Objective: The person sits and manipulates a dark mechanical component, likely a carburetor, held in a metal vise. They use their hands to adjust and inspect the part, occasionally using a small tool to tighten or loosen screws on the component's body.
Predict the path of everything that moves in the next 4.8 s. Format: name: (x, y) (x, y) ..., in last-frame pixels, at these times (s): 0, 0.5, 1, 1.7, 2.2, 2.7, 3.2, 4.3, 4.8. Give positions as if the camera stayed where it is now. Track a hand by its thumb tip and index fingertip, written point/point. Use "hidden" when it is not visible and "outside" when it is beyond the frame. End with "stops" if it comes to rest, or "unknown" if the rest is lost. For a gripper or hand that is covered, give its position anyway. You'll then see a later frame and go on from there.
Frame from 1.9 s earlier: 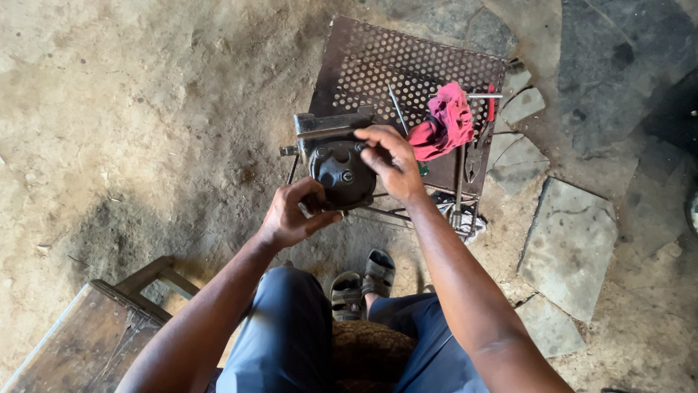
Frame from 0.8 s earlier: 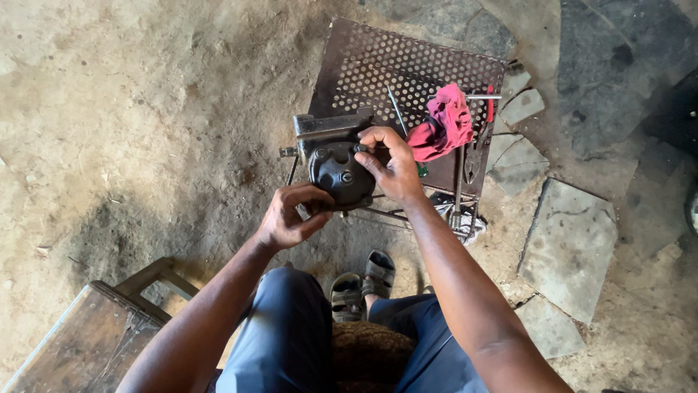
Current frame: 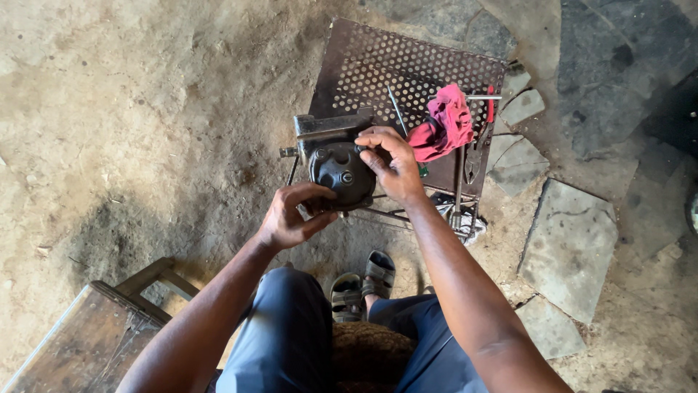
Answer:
dark hex bolt: (359, 148) (359, 148) (358, 151) (358, 149) (359, 149) (359, 147) (370, 139) (325, 203) hidden
dark hex bolt: (328, 205) (328, 205) (327, 211) (327, 207) (329, 207) (329, 207) (329, 197) (313, 172) (323, 178)
left hand: (333, 218)/(331, 198) (335, 218)/(333, 197) (329, 220)/(332, 202) (336, 217)/(327, 206) (333, 216)/(331, 202) (336, 214)/(330, 201) (334, 205)/(327, 190) (314, 178)/(310, 163) (326, 189)/(309, 151)
right hand: (359, 156)/(359, 143) (360, 155)/(358, 142) (360, 158)/(360, 145) (360, 155)/(358, 144) (356, 157)/(358, 138) (360, 150)/(363, 138) (376, 140)/(376, 131) (332, 213)/(327, 201) (331, 195)/(324, 180)

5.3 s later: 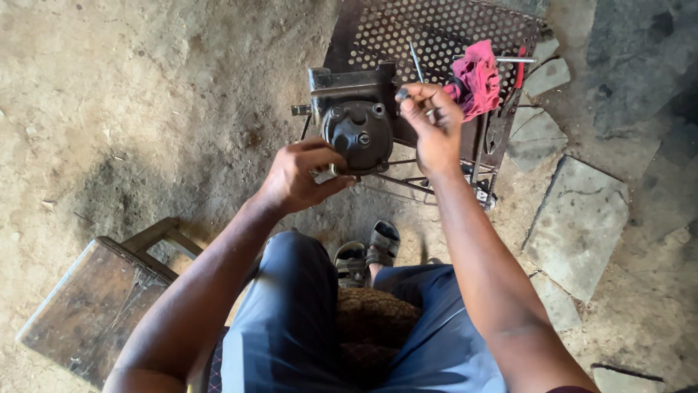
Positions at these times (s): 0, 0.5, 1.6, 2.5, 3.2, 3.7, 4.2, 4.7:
dark hex bolt: (402, 96) (382, 103) (374, 109) stops
right hand: (402, 101)/(405, 86) (386, 109)/(388, 100) (370, 115)/(381, 104) (371, 113)/(384, 106) (378, 115)/(379, 99) (367, 111)/(386, 105) (377, 114)/(379, 100) (371, 111)/(385, 105)

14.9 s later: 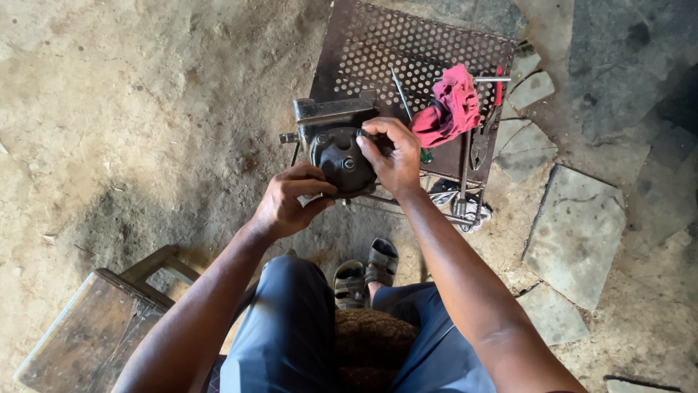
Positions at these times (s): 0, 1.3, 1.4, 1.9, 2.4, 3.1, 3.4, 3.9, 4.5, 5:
left hand: (331, 204)/(334, 190) (491, 327)/(508, 326) (485, 325)/(504, 324) (477, 321)/(505, 319) (324, 198)/(317, 183) (334, 200)/(322, 188) (335, 200)/(320, 187) (328, 195)/(328, 184) (335, 202)/(326, 179) (329, 196)/(327, 184)
right hand: (362, 139)/(368, 129) (370, 144)/(376, 116) (370, 144)/(376, 115) (361, 146)/(366, 117) (367, 139)/(366, 118) (362, 136)/(368, 127) (357, 135)/(368, 126) (362, 138)/(358, 121) (358, 138)/(363, 122) (360, 137)/(365, 126)

